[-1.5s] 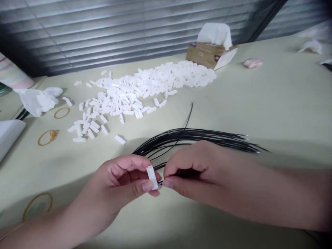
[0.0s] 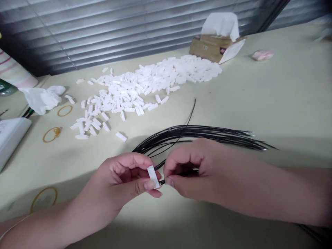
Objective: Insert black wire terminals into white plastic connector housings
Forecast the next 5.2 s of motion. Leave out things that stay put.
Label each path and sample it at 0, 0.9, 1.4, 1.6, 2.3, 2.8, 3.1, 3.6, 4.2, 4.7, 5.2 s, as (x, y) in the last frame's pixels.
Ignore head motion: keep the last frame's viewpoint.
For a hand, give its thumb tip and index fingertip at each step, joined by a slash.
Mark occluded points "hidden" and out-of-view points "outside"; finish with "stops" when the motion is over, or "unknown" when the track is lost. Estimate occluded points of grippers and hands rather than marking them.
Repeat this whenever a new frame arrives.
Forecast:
white plastic connector housing: (154, 177) (155, 187) (154, 186) (153, 186) (149, 181) (148, 182) (147, 197) (148, 186) (149, 189) (149, 188) (155, 199)
small bunch of black wires: (188, 174) (192, 187) (193, 175) (191, 173) (162, 180) (166, 169) (187, 154) (167, 169) (166, 180) (171, 178) (185, 179)
left hand: (161, 181)/(159, 174) (159, 189)/(162, 183) (160, 199)/(156, 180) (162, 199)/(157, 183) (157, 187)/(155, 177) (155, 186)/(157, 186) (160, 207)/(155, 214) (155, 192)/(155, 184) (159, 195)/(158, 189) (158, 194)/(157, 197) (161, 208)/(154, 205)
right hand: (177, 182)/(174, 195) (168, 199)/(170, 212) (169, 184)/(166, 197) (170, 184)/(165, 198) (174, 171)/(175, 183) (193, 169)/(178, 178) (198, 133)/(193, 145) (176, 169)/(193, 186) (178, 173)/(178, 194) (173, 177)/(173, 193) (165, 190)/(175, 202)

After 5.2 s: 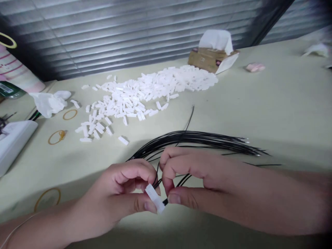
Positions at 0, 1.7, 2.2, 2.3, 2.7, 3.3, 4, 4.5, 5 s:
white plastic connector housing: (155, 199) (152, 202) (163, 242) (161, 231) (157, 223) (168, 222) (160, 223) (164, 223) (165, 223)
small bunch of black wires: (183, 181) (197, 216) outside (229, 248) (220, 242) (199, 220) (172, 223) (178, 223) (190, 217)
left hand: (160, 208)/(155, 204) (163, 211)/(158, 201) outside/(177, 243) outside/(173, 224) outside/(163, 220) outside/(170, 220) outside/(174, 222) outside/(173, 223) unknown

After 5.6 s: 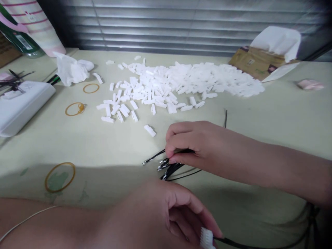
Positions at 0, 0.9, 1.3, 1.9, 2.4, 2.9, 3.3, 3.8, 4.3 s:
white plastic connector housing: (207, 239) (208, 244) (208, 244) (208, 243) (208, 242) (207, 243) (206, 243) (199, 221) (191, 189)
small bunch of black wires: (280, 243) (308, 226) (311, 229) (310, 220) hidden hidden hidden hidden (304, 240)
left hand: outside/(211, 238) outside/(221, 238) outside/(219, 240) outside outside outside outside outside/(207, 218) (221, 210)/(193, 176)
right hand: (170, 152)/(174, 164) (172, 153)/(175, 164) (169, 155)/(176, 167) (178, 161)/(181, 168) (177, 164)/(171, 175) (167, 157)/(174, 171) (174, 167)/(173, 171) unknown

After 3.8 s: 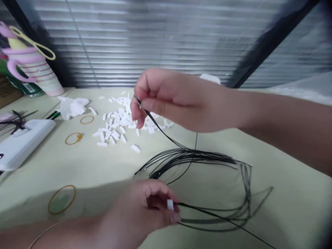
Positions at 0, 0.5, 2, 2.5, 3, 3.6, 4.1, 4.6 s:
white plastic connector housing: (171, 205) (163, 184) (169, 185) (168, 185) (169, 189) stops
small bunch of black wires: (233, 221) (216, 198) (185, 194) (182, 193) (182, 195) (182, 197) (182, 196) (183, 199)
small bunch of black wires: (174, 142) hidden (201, 179) (199, 178) (194, 181) (192, 180) (193, 183) (197, 185)
left hand: (186, 218)/(176, 204) (177, 191)/(166, 176) (177, 191)/(170, 178) (177, 191)/(170, 179) (178, 198)/(176, 184) (178, 195)/(172, 186) (178, 199)/(170, 183) (179, 198)/(172, 182)
right hand: (145, 101)/(144, 113) (229, 102)/(182, 96) (187, 184)/(189, 180) (185, 183)/(187, 182) (180, 181)/(183, 187) (179, 180)/(187, 190) (178, 178)/(190, 192) (179, 186)/(180, 186)

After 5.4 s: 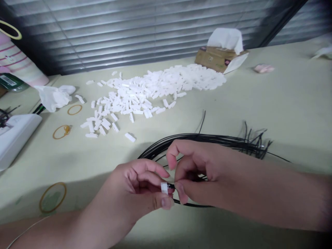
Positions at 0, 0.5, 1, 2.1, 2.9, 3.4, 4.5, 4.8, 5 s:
white plastic connector housing: (165, 189) (164, 188) (166, 184) (166, 189) (168, 191) (169, 191) (171, 194) stops
small bunch of black wires: (193, 205) (180, 200) (188, 194) (184, 193) (189, 196) (189, 197) (210, 206) (227, 214) (228, 214)
small bunch of black wires: (201, 178) (201, 183) (204, 172) (202, 173) (206, 172) (205, 172) (216, 173) (220, 173) (220, 171)
left hand: (179, 201)/(170, 181) (179, 203)/(172, 179) (173, 189)/(168, 176) (175, 191)/(167, 184) (177, 188)/(171, 181) (176, 186)/(169, 183) (177, 191)/(172, 182) (177, 189)/(174, 181) (179, 189)/(174, 183)
right hand: (184, 186)/(172, 175) (180, 182)/(181, 184) (182, 178)/(183, 187) (185, 177)/(188, 191) (177, 172)/(178, 182) (178, 176)/(180, 176) (191, 180)/(190, 197) (200, 180)/(198, 197) (194, 179)/(196, 194)

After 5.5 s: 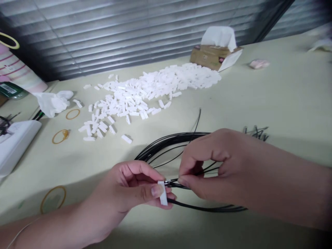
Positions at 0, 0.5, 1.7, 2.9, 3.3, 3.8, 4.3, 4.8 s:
small bunch of black wires: (215, 210) (197, 203) (202, 202) (199, 206) (200, 207) (198, 209) (198, 204) (200, 206)
small bunch of black wires: (210, 169) (209, 174) (209, 170) (210, 174) (207, 174) (204, 180) (175, 182) (184, 183)
right hand: (187, 180)/(191, 194) (176, 185)/(191, 196) (182, 181)/(187, 193) (183, 187)/(192, 197) (178, 182)/(189, 196) (179, 178)/(188, 203) (178, 173)/(184, 192) (189, 166)/(190, 188)

